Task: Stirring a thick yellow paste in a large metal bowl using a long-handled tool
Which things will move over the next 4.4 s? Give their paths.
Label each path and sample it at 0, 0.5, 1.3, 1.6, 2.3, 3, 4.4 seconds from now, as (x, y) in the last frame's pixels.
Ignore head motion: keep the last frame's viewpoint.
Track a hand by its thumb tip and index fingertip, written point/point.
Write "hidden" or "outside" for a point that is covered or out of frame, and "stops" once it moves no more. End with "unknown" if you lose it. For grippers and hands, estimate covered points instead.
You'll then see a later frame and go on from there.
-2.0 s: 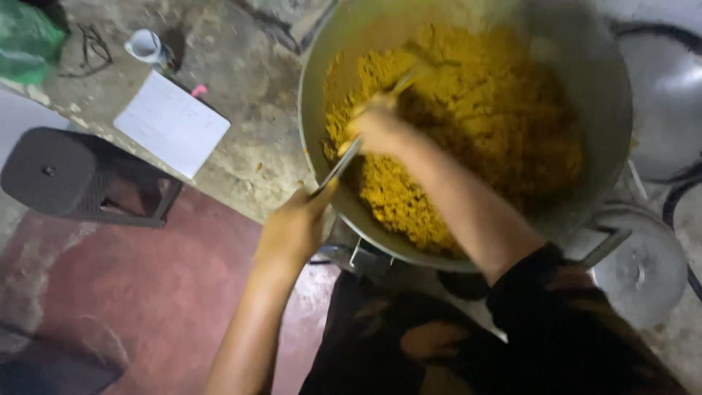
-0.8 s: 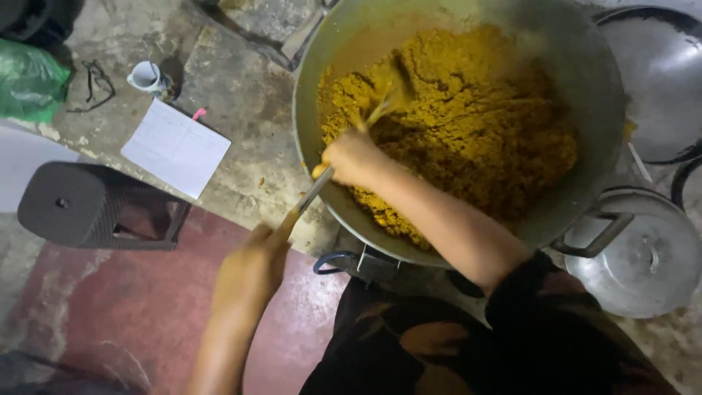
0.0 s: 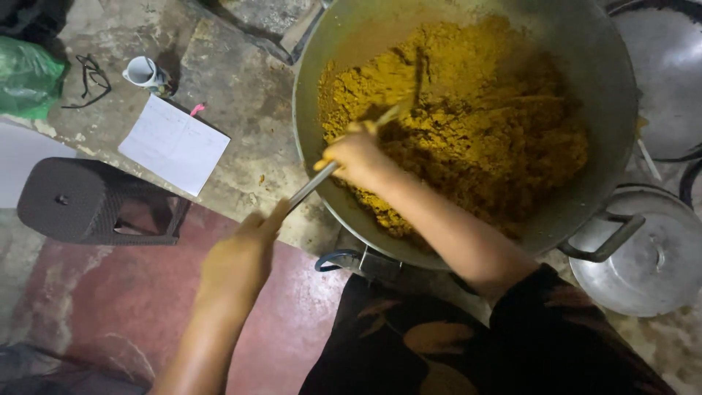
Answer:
long-handled metal spatula: (346, 156) (420, 121) (311, 194) (332, 185) (390, 161) (421, 212) (423, 214)
left hand: (261, 243)/(285, 200) (337, 201)/(352, 170) (246, 332)/(242, 295) (292, 285)/(290, 253) (327, 267)/(325, 235) (379, 295)/(366, 281) (383, 288)/(374, 278)
right hand: (326, 173)/(323, 169) (391, 134)/(393, 127) (296, 224)/(287, 222) (322, 201)/(322, 201) (359, 186)/(379, 187) (395, 227)/(398, 217) (400, 219)/(402, 212)

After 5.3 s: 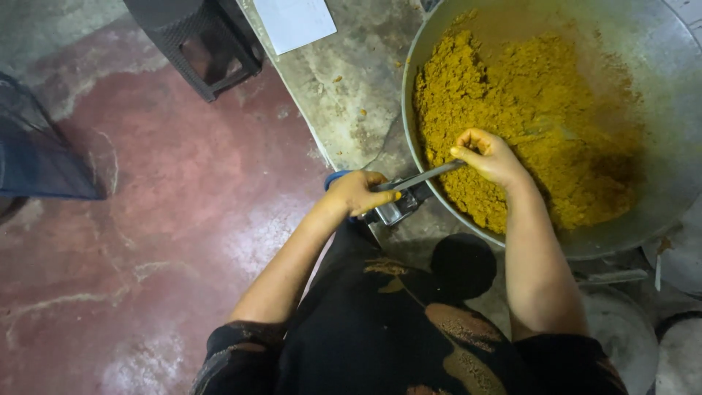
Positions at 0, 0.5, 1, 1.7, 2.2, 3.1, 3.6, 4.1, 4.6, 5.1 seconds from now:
long-handled metal spatula: (466, 160) (465, 160) (468, 158) (470, 157) (469, 162) (531, 115) (444, 66) (471, 63) (442, 66) (520, 88)
left hand: (399, 196)/(390, 191) (399, 197)/(391, 191) (398, 195)/(390, 190) (398, 194)/(389, 191) (404, 198)/(395, 196) (453, 108)/(474, 104) (358, 89)/(369, 75) (389, 105)/(416, 82) (373, 114)/(391, 90) (391, 115)/(424, 91)
right hand: (452, 150)/(457, 147) (453, 149)/(457, 146) (459, 142)/(457, 146) (452, 144)/(455, 150) (442, 152)/(453, 153) (508, 104)/(505, 127) (412, 56)/(419, 77) (441, 58)/(445, 81) (417, 54)/(425, 85) (472, 73)/(479, 99)

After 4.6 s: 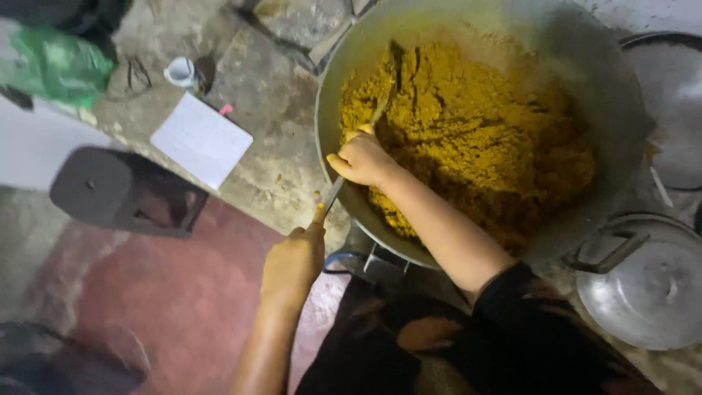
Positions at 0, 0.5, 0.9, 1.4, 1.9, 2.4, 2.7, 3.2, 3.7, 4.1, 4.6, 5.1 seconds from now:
long-handled metal spatula: (353, 159) (427, 162) (459, 148) (390, 144) (459, 149) (373, 137) (465, 156) (442, 144) (346, 151) (381, 157) (410, 177) (404, 130)
left hand: (319, 241)/(322, 209) (332, 254)/(347, 216) (383, 184)/(409, 166) (317, 231)/(324, 205) (380, 176)/(403, 164) (308, 217)/(310, 196) (370, 240)/(397, 195) (387, 206)/(397, 177) (280, 276)/(283, 239) (370, 238)/(354, 216) (350, 247)/(345, 231) (383, 188)/(380, 179)
right hand: (325, 161)/(350, 176) (378, 176)/(399, 185) (423, 169)/(438, 154) (350, 178)/(362, 173) (434, 160)/(438, 158) (344, 161)/(352, 159) (428, 164)/(441, 166) (424, 159)/(428, 156) (319, 183)/(333, 175) (348, 156)/(372, 166) (383, 185)/(384, 186) (383, 140)/(397, 144)

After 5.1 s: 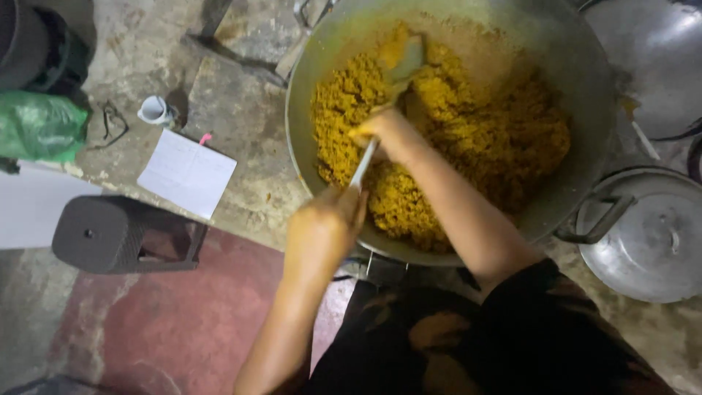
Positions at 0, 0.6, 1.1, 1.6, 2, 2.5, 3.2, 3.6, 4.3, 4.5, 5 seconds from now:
long-handled metal spatula: (376, 137) (458, 141) (337, 172) (435, 149) (359, 176) (469, 150) (335, 161) (380, 120) (343, 156) (352, 143) (411, 146)
left hand: (363, 201)/(358, 193) (387, 217)/(395, 191) (283, 274)/(289, 244) (376, 207)/(370, 182) (297, 260)/(297, 237) (371, 212)/(391, 191) (268, 282)/(268, 252) (360, 216)/(349, 174) (300, 222)/(323, 205) (336, 198)/(340, 174) (379, 214)/(399, 193)
right hand: (360, 148)/(374, 150) (428, 146)/(439, 150) (314, 184)/(320, 188) (405, 154)/(415, 162) (338, 192)/(345, 195) (433, 158)/(442, 156) (319, 189)/(314, 183) (347, 120)/(372, 123) (318, 157)/(333, 174) (333, 154)/(340, 151) (388, 136)/(399, 142)

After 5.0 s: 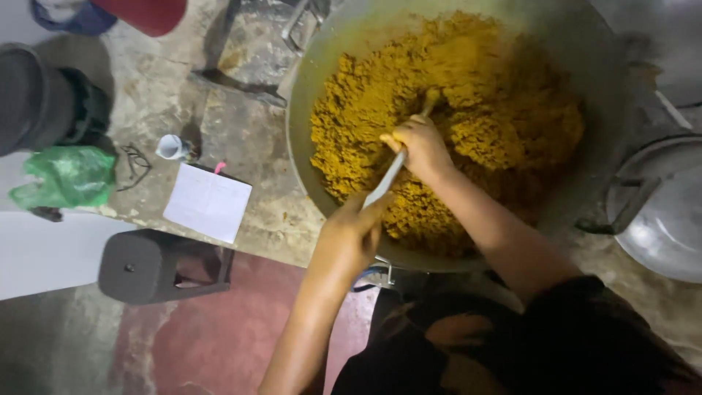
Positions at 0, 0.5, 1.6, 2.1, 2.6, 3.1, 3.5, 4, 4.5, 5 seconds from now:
long-handled metal spatula: (404, 151) (295, 204) (287, 220) (320, 185) (400, 144) (481, 182) (460, 163) (417, 161) (471, 140) (372, 163)
left hand: (378, 226)/(394, 202) (288, 289)/(287, 273) unknown
right hand: (382, 142)/(394, 147) (263, 208)/(284, 212) (241, 235)/(281, 228) (313, 198)/(320, 204) (383, 140)/(397, 146) (457, 164)/(459, 140) (434, 166)/(437, 152) (405, 180)/(399, 174) (454, 154)/(458, 152) (354, 190)/(363, 184)

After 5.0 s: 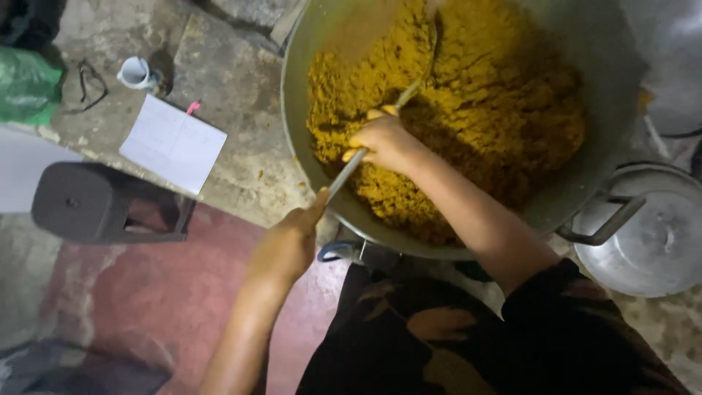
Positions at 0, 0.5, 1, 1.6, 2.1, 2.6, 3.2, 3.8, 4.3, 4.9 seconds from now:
long-handled metal spatula: (375, 135) (474, 129) (348, 161) (439, 121) (322, 165) (338, 183) (327, 188) (431, 142) (324, 164) (438, 157)
left hand: (316, 232)/(329, 199) (382, 190)/(405, 177) (266, 264)/(295, 231) (366, 176)/(368, 170) (262, 276)/(269, 242) (273, 311)/(300, 258) (254, 311)/(275, 271) (355, 210)/(371, 200) (245, 275)/(262, 241) (351, 221)/(374, 205)
right hand: (348, 161)/(359, 155) (451, 135)/(450, 132) (328, 185)/(333, 180) (426, 133)/(422, 129) (312, 185)/(307, 188) (330, 207)/(324, 211) (322, 205)/(314, 209) (415, 149)/(412, 143) (300, 182)/(304, 181) (412, 173)/(411, 165)

